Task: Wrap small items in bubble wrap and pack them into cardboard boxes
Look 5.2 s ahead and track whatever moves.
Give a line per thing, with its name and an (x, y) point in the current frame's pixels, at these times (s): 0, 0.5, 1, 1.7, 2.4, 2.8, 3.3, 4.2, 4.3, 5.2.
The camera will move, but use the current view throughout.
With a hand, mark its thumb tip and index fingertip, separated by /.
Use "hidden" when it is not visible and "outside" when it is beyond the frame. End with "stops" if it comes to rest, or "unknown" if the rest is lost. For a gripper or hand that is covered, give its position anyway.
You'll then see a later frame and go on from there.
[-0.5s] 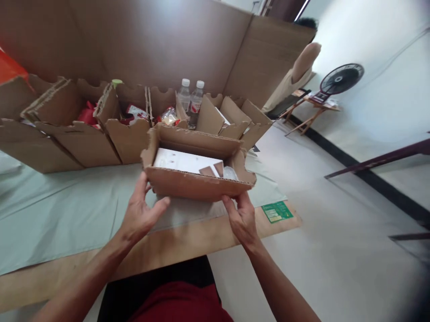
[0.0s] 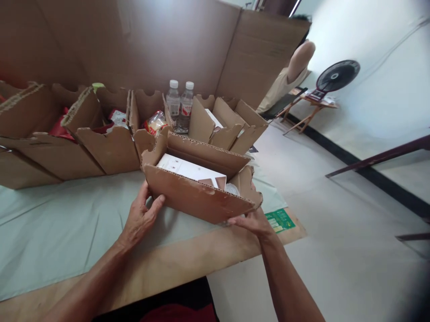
cardboard box with white carton: (200, 182) (212, 166) (209, 168) (202, 159) (189, 136) (190, 134) (185, 118) stops
cardboard box with cracker bag: (149, 121) (149, 121) (149, 121) (149, 121) (149, 121) (149, 121) (149, 130) (192, 203) (183, 185) (192, 173)
left hand: (163, 194)/(157, 177) (164, 205)/(158, 182) (163, 208)/(160, 184) (161, 207)/(159, 185) (161, 208)/(164, 196) (161, 209)/(164, 197) (158, 204)/(162, 193) (149, 217)/(142, 192) (151, 211)/(144, 191) (156, 225)/(155, 203)
right hand: (228, 219)/(243, 173) (207, 202)/(247, 181) (203, 203)/(245, 183) (188, 192)/(230, 176) (181, 178)/(187, 158) (183, 175)/(187, 155) (156, 142)/(150, 130) (229, 239)/(233, 212) (211, 211)/(213, 198) unknown

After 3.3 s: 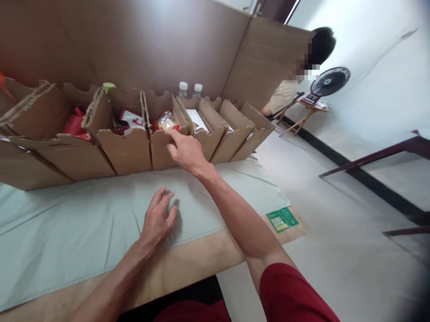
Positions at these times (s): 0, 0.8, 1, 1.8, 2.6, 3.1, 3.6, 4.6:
cardboard box with cracker bag: (165, 132) (220, 208) (211, 190) (205, 174) (208, 160) stops
bubble wrap strip: hidden hidden hidden hidden outside outside outside (134, 232)
left hand: (172, 206)/(174, 194) (170, 219)/(160, 194) (171, 213)/(162, 192) (170, 226)/(167, 204) (180, 234)/(174, 207) outside outside (129, 258)/(137, 241)
right hand: (172, 144)/(165, 133) (247, 239)/(248, 213) (229, 212)/(228, 199) unknown

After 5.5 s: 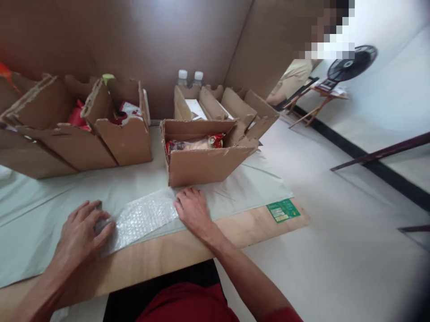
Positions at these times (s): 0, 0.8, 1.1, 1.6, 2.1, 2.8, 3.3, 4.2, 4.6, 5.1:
bubble wrap strip: (142, 217) (154, 225) (152, 223) (152, 226) (152, 228) (145, 221) (145, 224) (145, 219) stops
left hand: (111, 221)/(107, 218) (116, 242)/(130, 223) (136, 236)/(144, 229) (114, 249)/(121, 235) (113, 217)/(118, 212) (144, 273)/(155, 257) (144, 269)/(149, 271) (135, 244)/(134, 231) (135, 250)/(141, 237) (139, 242)/(139, 230)
right hand: (175, 200)/(176, 201) (197, 210)/(186, 210) (159, 243)/(152, 235) (201, 235)/(186, 234) (188, 246)/(175, 249) (173, 245)/(165, 249) (171, 276)/(158, 251) (164, 243)/(156, 242) (160, 236)/(153, 237) (159, 234)/(152, 232)

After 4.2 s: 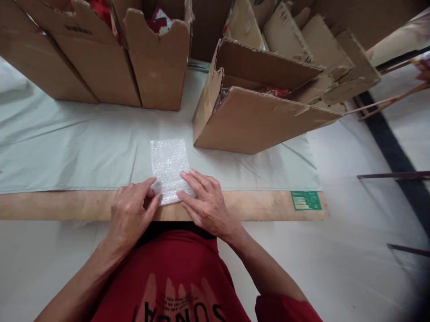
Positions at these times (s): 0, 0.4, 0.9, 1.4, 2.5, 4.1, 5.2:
cardboard box with cracker bag: (259, 103) (259, 103) (259, 103) (259, 103) (259, 103) (265, 114) (194, 101)
bubble wrap strip: (170, 172) (172, 173) (169, 171) (170, 172) (201, 204) hidden hidden
left hand: (157, 192)/(157, 181) (158, 197)/(165, 188) (161, 192)/(163, 181) (157, 180)/(154, 170) (196, 209)/(195, 201) (233, 138)/(216, 105) (150, 161)/(134, 134)
right hand: (185, 199)/(177, 196) (183, 192)/(175, 190) (181, 190)/(174, 186) (178, 187)/(172, 181) (209, 207)/(207, 191) (293, 139)/(292, 122) (276, 145)/(271, 124)

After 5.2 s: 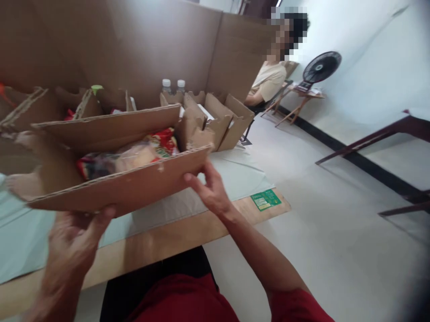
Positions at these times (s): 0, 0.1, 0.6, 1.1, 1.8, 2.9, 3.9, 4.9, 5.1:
cardboard box with cracker bag: (121, 165) (150, 175) (148, 187) (163, 174) (179, 160) (154, 129) (148, 111) stops
cardboard box with maroon item and packet: (107, 103) (107, 103) (107, 103) (107, 103) (107, 103) (107, 103) (107, 103) (133, 181) (144, 177)
left hand: (108, 208)/(95, 192) (129, 208)/(118, 198) (119, 233)/(109, 222) (142, 190)/(121, 171) (174, 209)/(155, 175) (149, 158)/(143, 156) (108, 193)/(108, 191) (88, 193)/(79, 186) (110, 203)/(105, 186)
right hand: (180, 173)/(183, 160) (193, 183)/(195, 171) (194, 215)/(193, 186) unknown

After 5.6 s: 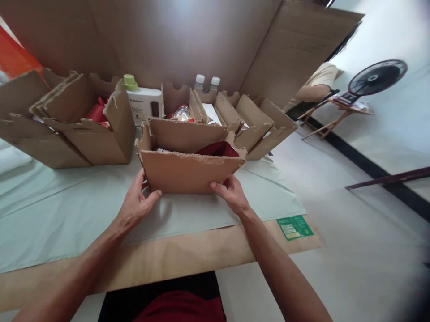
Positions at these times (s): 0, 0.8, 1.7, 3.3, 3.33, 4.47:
cardboard box with maroon item and packet: (189, 161) (200, 154) stops
bubble wrap strip: (13, 161) (13, 161) outside (130, 215) (126, 217) (138, 225)
left hand: (160, 191)/(154, 170) (162, 196)/(159, 176) outside (123, 230)/(107, 201) (127, 231)/(110, 201) (92, 231)/(92, 216)
right hand: (210, 183)/(214, 174) (213, 188)/(218, 186) (159, 244)/(149, 229) (148, 228)/(134, 219) (145, 232)/(127, 224) (189, 228)/(173, 226)

